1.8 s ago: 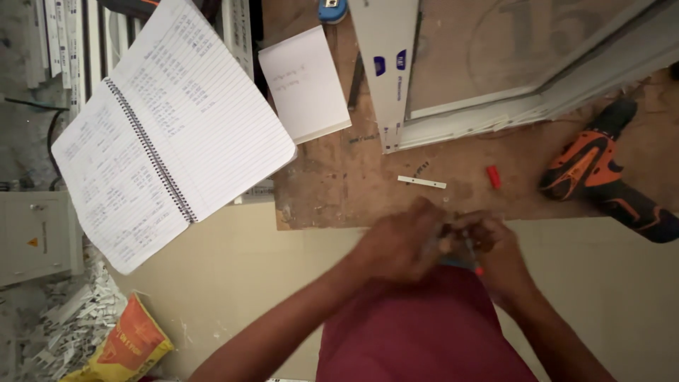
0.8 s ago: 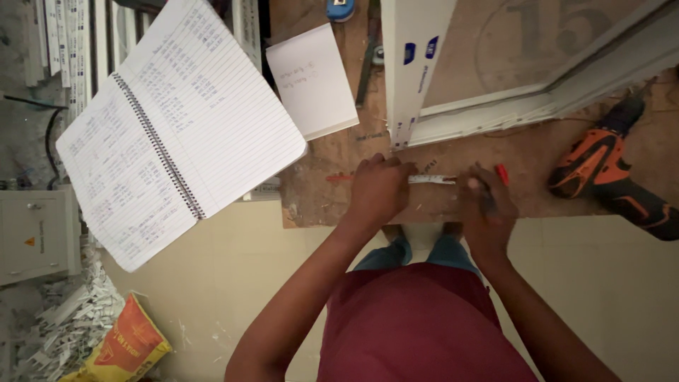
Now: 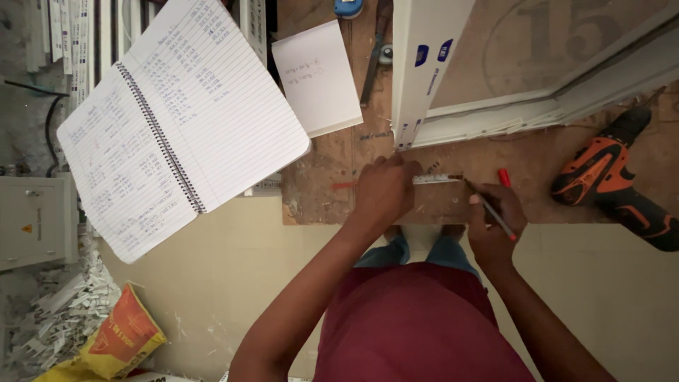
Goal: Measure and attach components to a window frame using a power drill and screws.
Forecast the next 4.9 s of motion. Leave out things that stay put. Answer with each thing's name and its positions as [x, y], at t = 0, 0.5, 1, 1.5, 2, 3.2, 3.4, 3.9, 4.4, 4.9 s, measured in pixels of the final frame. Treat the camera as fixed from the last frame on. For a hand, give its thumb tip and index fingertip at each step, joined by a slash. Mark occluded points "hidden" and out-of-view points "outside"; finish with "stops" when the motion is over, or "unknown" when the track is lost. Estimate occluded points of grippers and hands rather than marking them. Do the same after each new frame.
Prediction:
grey pen with red end: [491, 211] [484, 203] [482, 200] [483, 200] [486, 199] [596, 216] [589, 210] [585, 189] [524, 163] hidden
red pen cap: [504, 177] [504, 177] [504, 177] [504, 177] [504, 177] [528, 187] [533, 189] [518, 191] [505, 193] [505, 193]
small white plastic strip: [433, 179] [433, 179] [433, 179] [433, 179] [433, 179] [433, 179] [433, 179] [433, 179] [443, 179] [462, 137]
left hand: [403, 183]/[418, 171] [402, 183]/[416, 171] [402, 181]/[417, 170] [403, 183]/[417, 171] [403, 183]/[417, 171] [518, 190]/[533, 182] [530, 194]/[547, 179] [545, 201]/[558, 189] [434, 191]/[441, 163] [443, 160]/[452, 133]
right hand: [475, 195]/[481, 189] [464, 196]/[465, 187] [459, 193]/[461, 183] [460, 194]/[461, 184] [461, 194]/[463, 185] [578, 206]/[578, 199] [572, 203]/[575, 196] [564, 189]/[560, 190] [522, 186]/[542, 166] [485, 151]/[475, 126]

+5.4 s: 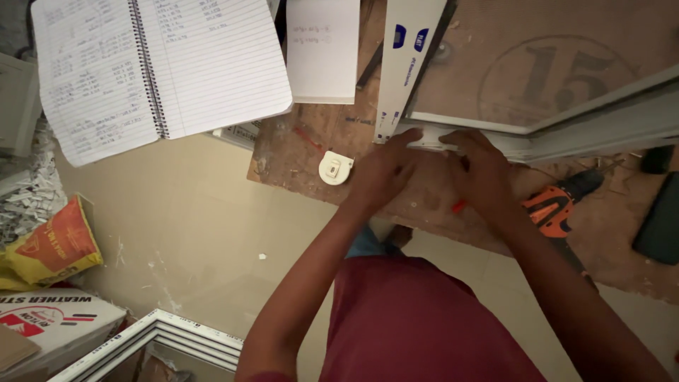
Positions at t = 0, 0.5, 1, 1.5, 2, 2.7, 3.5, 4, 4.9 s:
left hand: [413, 164]/[417, 133] [411, 169]/[414, 143] [415, 154]/[423, 143] [417, 156]/[428, 131] [419, 178]/[425, 154] [431, 186]/[434, 166] [433, 190]/[438, 175] [433, 191]/[436, 175] [432, 157]/[436, 130]
right hand: [450, 155]/[444, 138] [450, 154]/[442, 138] [451, 155]/[442, 138] [451, 155]/[443, 134] [557, 178]/[560, 177] [615, 143]/[625, 140] [644, 149]/[648, 144] [636, 149]/[639, 142] [540, 257]/[594, 203]

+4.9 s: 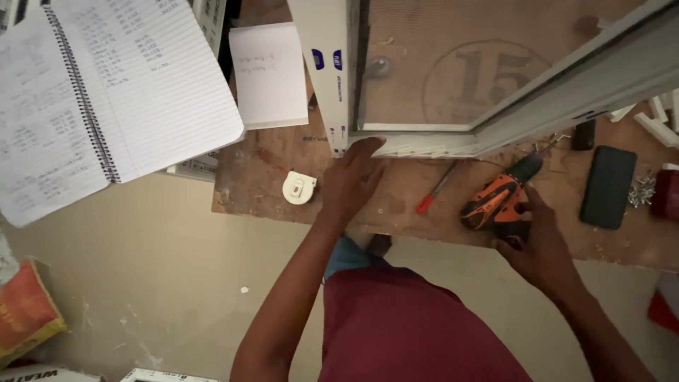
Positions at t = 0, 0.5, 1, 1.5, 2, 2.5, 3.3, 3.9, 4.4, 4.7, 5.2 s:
orange and black cordless drill: [503, 205] [498, 206] [500, 209] [492, 244] [474, 247] [479, 212] [426, 155] [410, 142] [405, 144] [405, 137] [409, 136]
small metal screw: hidden hidden hidden [515, 167] [468, 164] [426, 149] [362, 152] hidden hidden hidden hidden
left hand: [383, 166]/[381, 140] [377, 165]/[379, 137] [376, 161]/[376, 134] [375, 161]/[374, 136] [373, 165]/[374, 134] [371, 164]/[373, 135] [370, 163]/[366, 141] [367, 163]/[364, 142] [366, 165]/[366, 137] [364, 165]/[365, 134] [368, 161]/[365, 133]
right hand: [497, 243]/[532, 186] [491, 237]/[520, 178] [491, 238]/[520, 187] [480, 272]/[521, 235] [468, 285]/[503, 238] [486, 260]/[508, 207] [427, 185]/[444, 158] [408, 174]/[432, 148] [400, 172]/[427, 143] [398, 170]/[431, 137] [404, 165]/[433, 130]

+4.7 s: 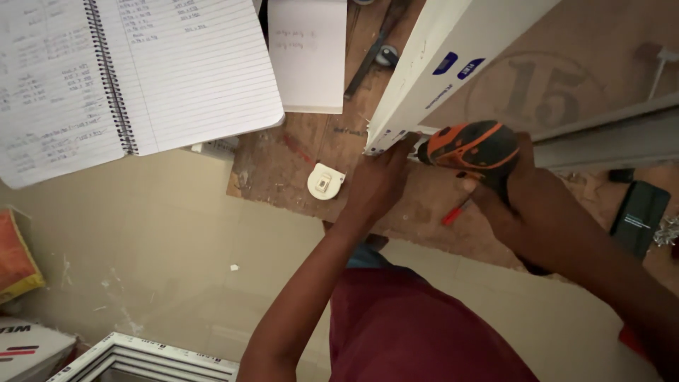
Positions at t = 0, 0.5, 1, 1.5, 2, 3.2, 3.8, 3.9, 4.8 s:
orange and black cordless drill: [475, 152] [481, 152] [477, 152] [472, 150] [472, 151] [471, 149] [465, 149] [464, 150] [547, 195]
left hand: [404, 167]/[413, 134] [411, 164]/[417, 134] [409, 164]/[412, 141] [409, 162]/[412, 143] [408, 161]/[413, 145] [406, 164]/[413, 142] [406, 162]/[411, 143] [405, 162]/[411, 143] [414, 172]/[421, 153]
right hand: [463, 187]/[499, 155] [471, 183]/[505, 148] [470, 186]/[502, 150] [463, 188]/[498, 151] [463, 187]/[497, 151] [461, 185]/[495, 149] [464, 188]/[488, 149] [461, 189]/[487, 147] [548, 238]/[573, 209]

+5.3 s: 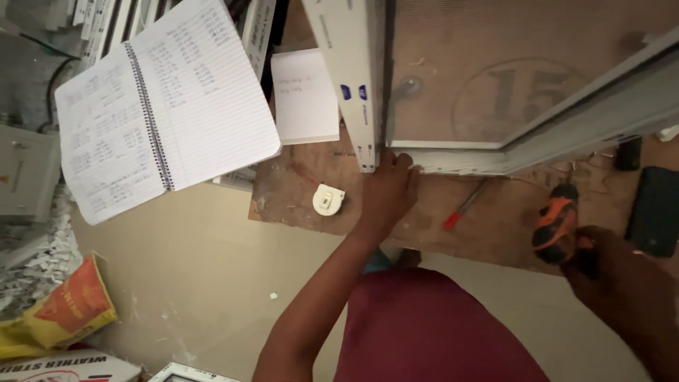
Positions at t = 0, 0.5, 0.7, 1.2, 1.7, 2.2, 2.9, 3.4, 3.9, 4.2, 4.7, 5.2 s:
orange and black cordless drill: [559, 231] [535, 239] [532, 241] [535, 239] [536, 237] [536, 236] [546, 231] [565, 225] stops
left hand: [416, 170]/[407, 165] [428, 176]/[425, 161] [444, 175]/[438, 166] [452, 168]/[440, 162] [490, 169]/[475, 161] [470, 255]/[470, 241] [422, 277]/[420, 269] [403, 275]/[401, 266] [370, 248]/[369, 236] [350, 215]/[348, 200] [354, 222]/[355, 208] [380, 251]/[384, 242]
right hand: [567, 270]/[583, 239] [541, 276]/[561, 240] [536, 275]/[558, 238] [534, 272]/[558, 238] [538, 270]/[558, 235] [547, 274]/[559, 236] [493, 257]/[522, 214] [513, 254]/[538, 217] [516, 232]/[534, 218] [524, 227]/[535, 216] stops

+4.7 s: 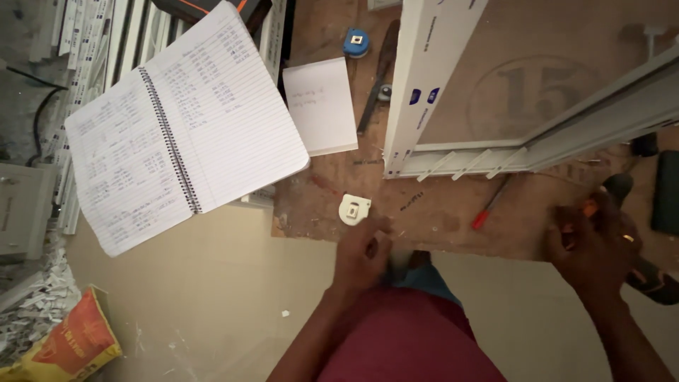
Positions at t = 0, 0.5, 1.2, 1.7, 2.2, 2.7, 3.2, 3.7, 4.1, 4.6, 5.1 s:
left hand: [388, 240]/[388, 225] [419, 266]/[422, 256] [418, 265]/[422, 255] [417, 265]/[419, 254] [430, 263]/[432, 250] [463, 220]/[461, 191] [463, 243]/[467, 224] stops

